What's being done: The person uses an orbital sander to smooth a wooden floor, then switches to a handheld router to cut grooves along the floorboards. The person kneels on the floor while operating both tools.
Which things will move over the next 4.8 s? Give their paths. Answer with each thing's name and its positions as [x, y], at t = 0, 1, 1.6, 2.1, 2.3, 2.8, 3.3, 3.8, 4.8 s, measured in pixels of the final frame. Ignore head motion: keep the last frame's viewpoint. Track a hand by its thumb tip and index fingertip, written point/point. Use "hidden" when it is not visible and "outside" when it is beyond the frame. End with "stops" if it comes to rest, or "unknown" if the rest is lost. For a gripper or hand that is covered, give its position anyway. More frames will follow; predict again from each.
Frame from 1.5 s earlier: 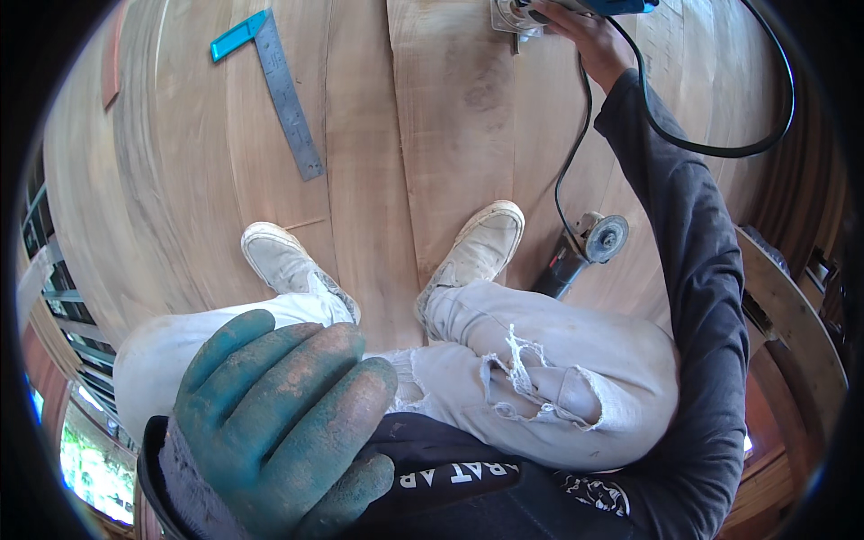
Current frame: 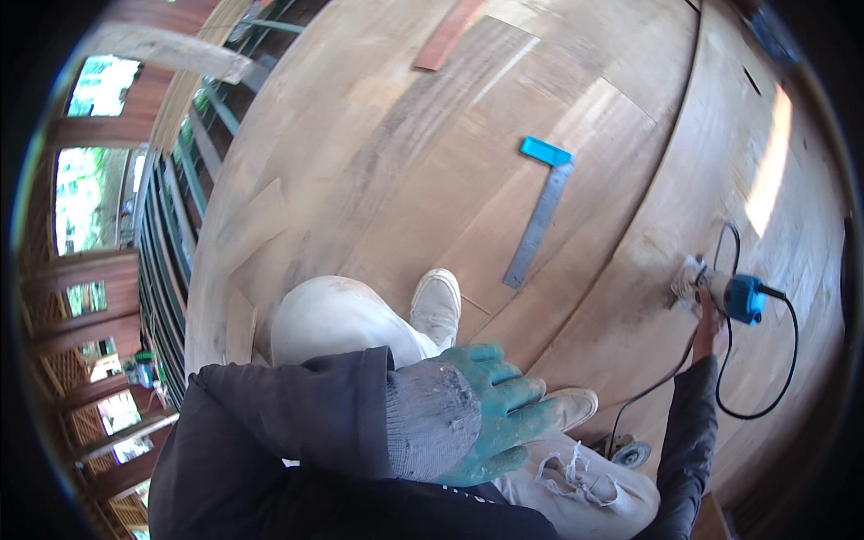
blue and silver corded trim router: [722, 292] [722, 430] [735, 389] [794, 284] [800, 311] [764, 331] [757, 324] [751, 327] [743, 317]
reddish-brown wooden strip: [456, 22] [471, 3] [490, 13] [653, 152] [703, 252] [691, 301] [697, 293] [682, 284] [677, 278]
left hand: [512, 453]/[552, 401] [452, 69]/[419, 57] [489, 69]/[483, 72] [589, 169]/[574, 184] [640, 294]/[620, 305] [626, 386]/[608, 385] [621, 385]/[606, 383] [623, 349]/[622, 355] [633, 332]/[635, 355]
right hand: [706, 290]/[710, 287] [700, 424]/[715, 419] [707, 390]/[720, 381] [765, 284]/[774, 266] [772, 305]/[779, 290] [724, 328]/[747, 311] [716, 322]/[733, 305] [712, 320]/[731, 304] [702, 315]/[719, 302]

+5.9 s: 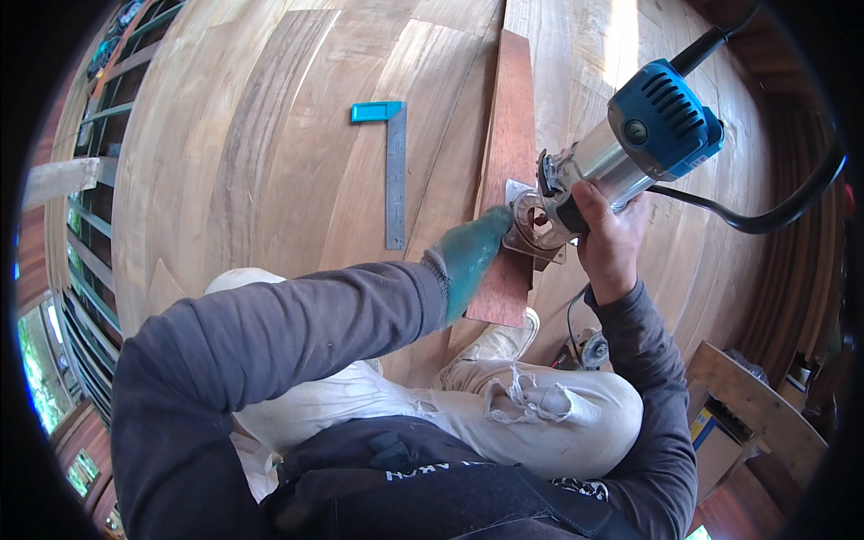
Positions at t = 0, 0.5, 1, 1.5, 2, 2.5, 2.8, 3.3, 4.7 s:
blue and silver corded trim router: [621, 155] [616, 152] [651, 146] [631, 156] [631, 154] [626, 152] stops
left hand: [513, 212]/[528, 232] [513, 210]/[511, 234] [510, 200]/[519, 232] [507, 203]/[521, 230] [515, 214]/[516, 236] [522, 214]/[524, 237] [517, 214]/[517, 236] [522, 207]/[524, 237] [534, 220]/[523, 253]
right hand: [577, 183]/[580, 158] [571, 181]/[578, 157] [633, 157]/[626, 135] [586, 180]/[592, 153] [576, 182]/[595, 154] [571, 183]/[603, 150] [577, 182]/[605, 153] [579, 177]/[609, 148] [586, 167]/[596, 150]

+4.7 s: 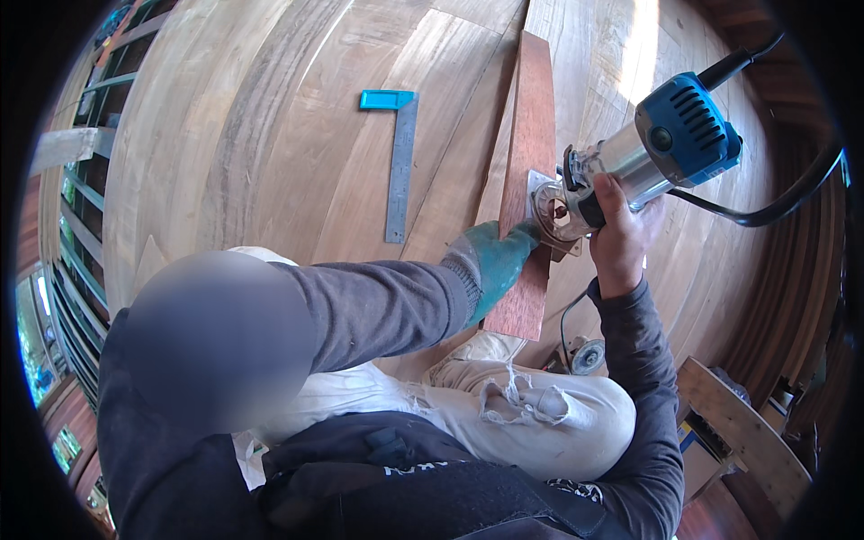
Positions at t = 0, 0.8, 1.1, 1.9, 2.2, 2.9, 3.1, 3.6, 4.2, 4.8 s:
blue and silver corded trim router: [640, 158] [667, 178] [662, 215] [672, 261] [634, 227] [618, 222] [610, 226] [612, 226] [660, 330] outside
reddish-brown wooden strip: [531, 155] [533, 157] [504, 161] [481, 138] [489, 142] stops
left hand: [538, 224]/[523, 256] [512, 235]/[490, 237] [468, 237]/[446, 232] [421, 212]/[405, 193] [443, 210]/[453, 158] [453, 213]/[464, 158] unknown
right hand: [598, 174]/[608, 158] [634, 187]/[645, 173] [632, 220]/[645, 205] [655, 256]/[664, 251] [612, 233]/[631, 213] [595, 229]/[612, 204] [587, 234]/[609, 208] [581, 227]/[602, 215] [643, 320]/[653, 311] [566, 537]/[579, 530]

